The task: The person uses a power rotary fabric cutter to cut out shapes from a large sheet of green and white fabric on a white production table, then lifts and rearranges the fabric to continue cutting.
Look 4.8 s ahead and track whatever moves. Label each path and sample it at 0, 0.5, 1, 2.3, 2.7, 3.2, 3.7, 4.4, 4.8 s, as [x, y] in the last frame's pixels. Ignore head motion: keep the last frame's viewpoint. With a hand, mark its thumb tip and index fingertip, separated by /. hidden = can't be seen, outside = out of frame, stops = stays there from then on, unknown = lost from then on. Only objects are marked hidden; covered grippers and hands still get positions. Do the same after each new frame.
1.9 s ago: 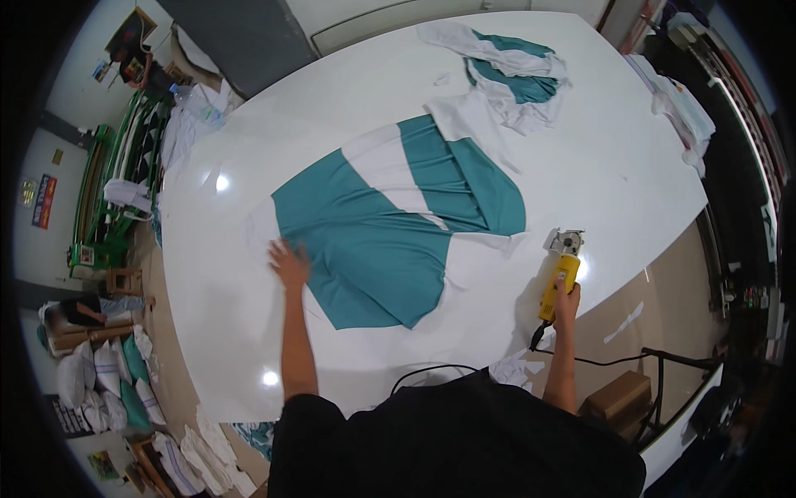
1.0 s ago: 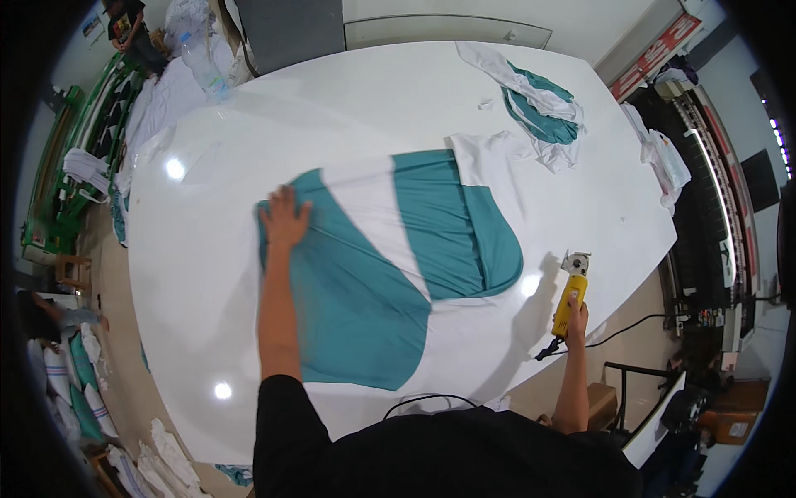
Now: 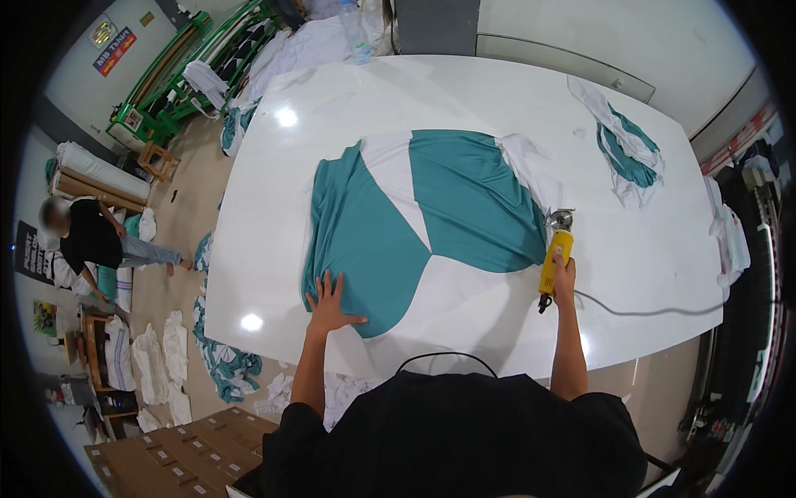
yellow rotary fabric cutter: [558, 251] [573, 296] [518, 351] [457, 318] [450, 291] [434, 246] [421, 204] [408, 166] [405, 160]
green and white fabric sheet: [466, 208] [481, 245] [488, 251] [485, 235] stops
left hand: [367, 326]/[338, 275] [358, 336]/[337, 279] [377, 347]/[369, 293] unknown
right hand: [557, 252]/[556, 259] [570, 296]/[571, 301] [513, 370]/[532, 361] [455, 340]/[474, 327] [448, 313]/[465, 302] [434, 268]/[450, 257] [420, 224]/[438, 213] [407, 183]/[425, 172] [401, 176]/[422, 166]

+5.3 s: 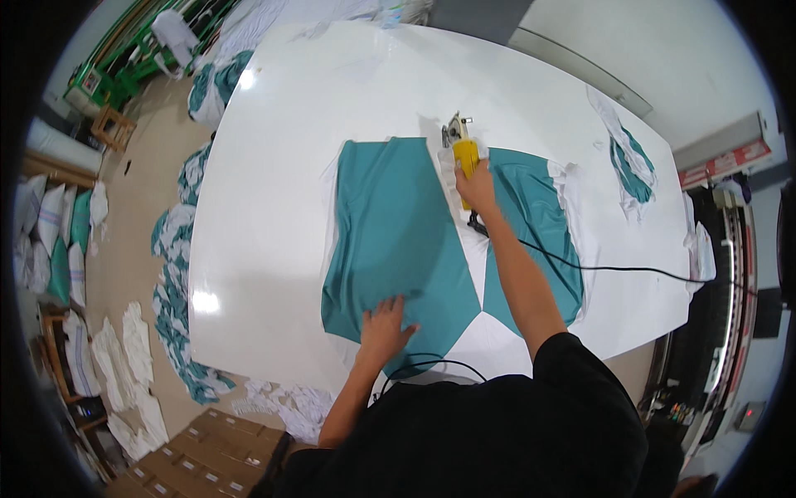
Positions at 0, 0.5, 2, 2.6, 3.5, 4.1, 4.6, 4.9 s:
yellow rotary fabric cutter: [464, 151] [574, 280] [530, 328] [490, 366] [485, 347] [484, 326] [489, 283] [490, 259]
green fabric panel: [396, 243] [366, 214] [393, 212] [399, 220] stops
left hand: [413, 327]/[398, 297] [413, 164]/[376, 144] [409, 325]/[410, 263] [400, 336]/[398, 275] unknown
right hand: [458, 167]/[477, 163] [564, 289]/[574, 287] [527, 349]/[543, 335] [487, 387]/[505, 372] [482, 367]/[499, 355] [478, 347]/[496, 340] [482, 305]/[499, 299] [483, 280]/[501, 273]

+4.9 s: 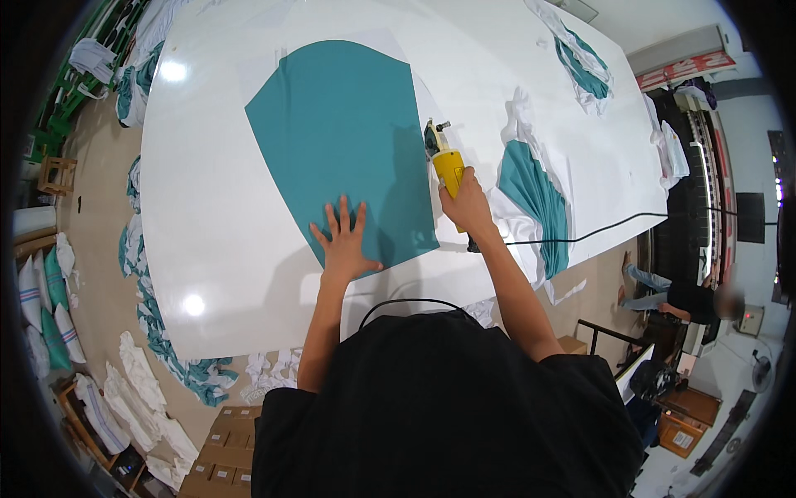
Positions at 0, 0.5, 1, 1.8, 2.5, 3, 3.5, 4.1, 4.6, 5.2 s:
yellow rotary fabric cutter: [446, 164] [439, 121] [432, 89] [440, 166] [419, 226] [415, 218] [401, 177] [387, 136] [373, 115] [350, 96]
green fabric panel: [345, 147] [345, 147] [345, 147] [279, 199] [278, 215] stops
left hand: [378, 269]/[361, 205] [378, 271]/[361, 206] [380, 274]/[363, 207] [293, 269]/[256, 244] [311, 286]/[265, 252] [314, 285]/[268, 253] [316, 284]/[269, 252] [315, 289]/[269, 253] [313, 292]/[267, 255] unknown
right hand: [444, 187]/[462, 178] [436, 142]/[456, 133] [429, 108]/[449, 100] [444, 187]/[460, 169] [422, 250]/[438, 231] [415, 242]/[433, 225] [402, 202]/[421, 188] [392, 160]/[410, 142] [384, 137]/[396, 114] [368, 114]/[372, 92]

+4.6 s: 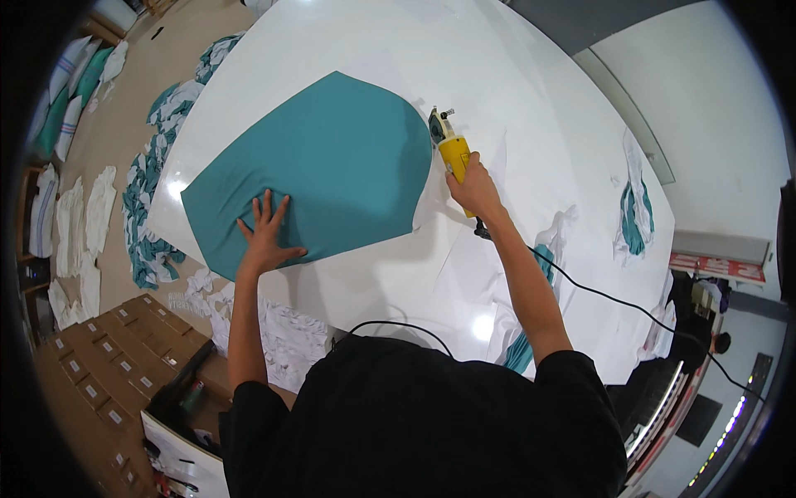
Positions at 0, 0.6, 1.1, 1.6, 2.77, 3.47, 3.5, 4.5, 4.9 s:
yellow rotary fabric cutter: [453, 151] [445, 123] [433, 102] [414, 85] [381, 59] [527, 291] [527, 302] [538, 378] [537, 345]
green fabric panel: [317, 174] [317, 174] [317, 174] [317, 174] [322, 186] [151, 100] [151, 100] hidden hidden
green and white fabric sheet: [542, 264] [542, 264] [542, 264] [542, 264] [542, 264] [542, 264] [542, 264] [567, 301] [503, 127]
right hand: [449, 175]/[470, 163] [449, 147]/[464, 132] [443, 124]/[454, 106] [427, 107]/[434, 86] [385, 74]/[404, 59] [518, 303]/[523, 303] [518, 313]/[522, 313] [535, 382]/[533, 381] [531, 352]/[532, 353]

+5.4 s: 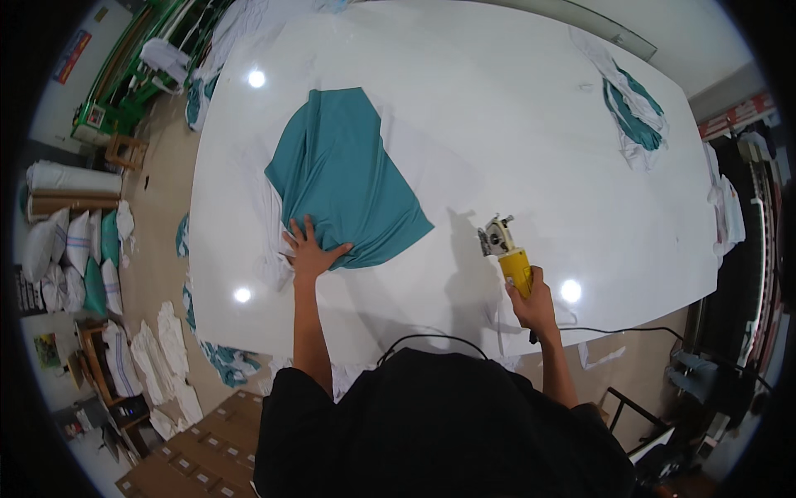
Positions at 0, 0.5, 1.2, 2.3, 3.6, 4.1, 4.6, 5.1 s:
yellow rotary fabric cutter: [512, 264] [482, 299] [466, 319] [454, 299] [421, 208] [407, 157] [394, 116] [456, 191]
green and white fabric sheet: [342, 184] [340, 195] [345, 201] [349, 203] [349, 203] [349, 203] [349, 203] [341, 220]
left hand: [354, 243]/[308, 215] [417, 275]/[396, 220] [377, 289]/[338, 246] [377, 293]/[339, 248] stops
right hand: [513, 285]/[529, 272] [480, 322]/[501, 303] [467, 341]/[484, 325] [456, 321]/[473, 303] [421, 232]/[440, 218] [406, 179]/[428, 164] [393, 136]/[414, 119] [449, 198]/[462, 200]

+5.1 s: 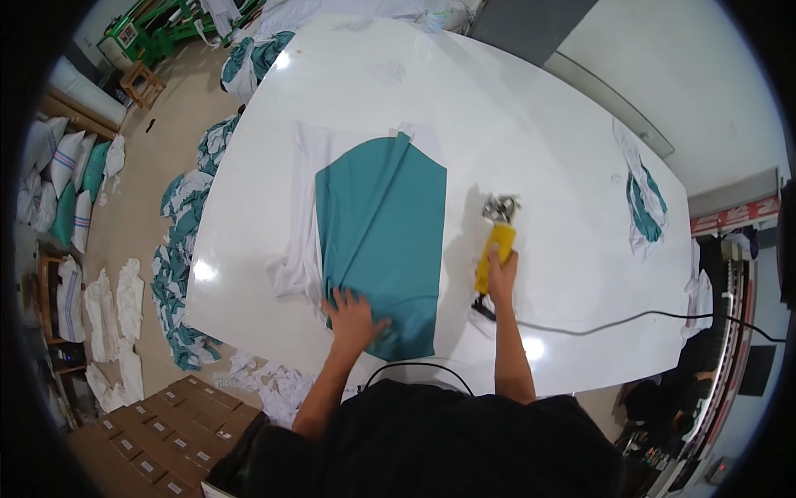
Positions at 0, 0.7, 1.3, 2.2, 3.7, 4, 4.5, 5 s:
yellow rotary fabric cutter: [499, 243] [563, 347] [533, 351] [526, 337] [511, 238] [502, 221] [483, 202] [462, 193]
green and white fabric sheet: [377, 239] [401, 261] [399, 274] [405, 283] stops
left hand: [385, 318]/[365, 285] [498, 289]/[494, 259] [414, 363]/[373, 332] unknown
right hand: [493, 248]/[499, 251] [557, 359]/[567, 353] [533, 368]/[546, 353] [523, 355]/[538, 342] [517, 257]/[528, 241] [511, 242]/[519, 223] [498, 222]/[500, 199] [479, 209]/[478, 186]

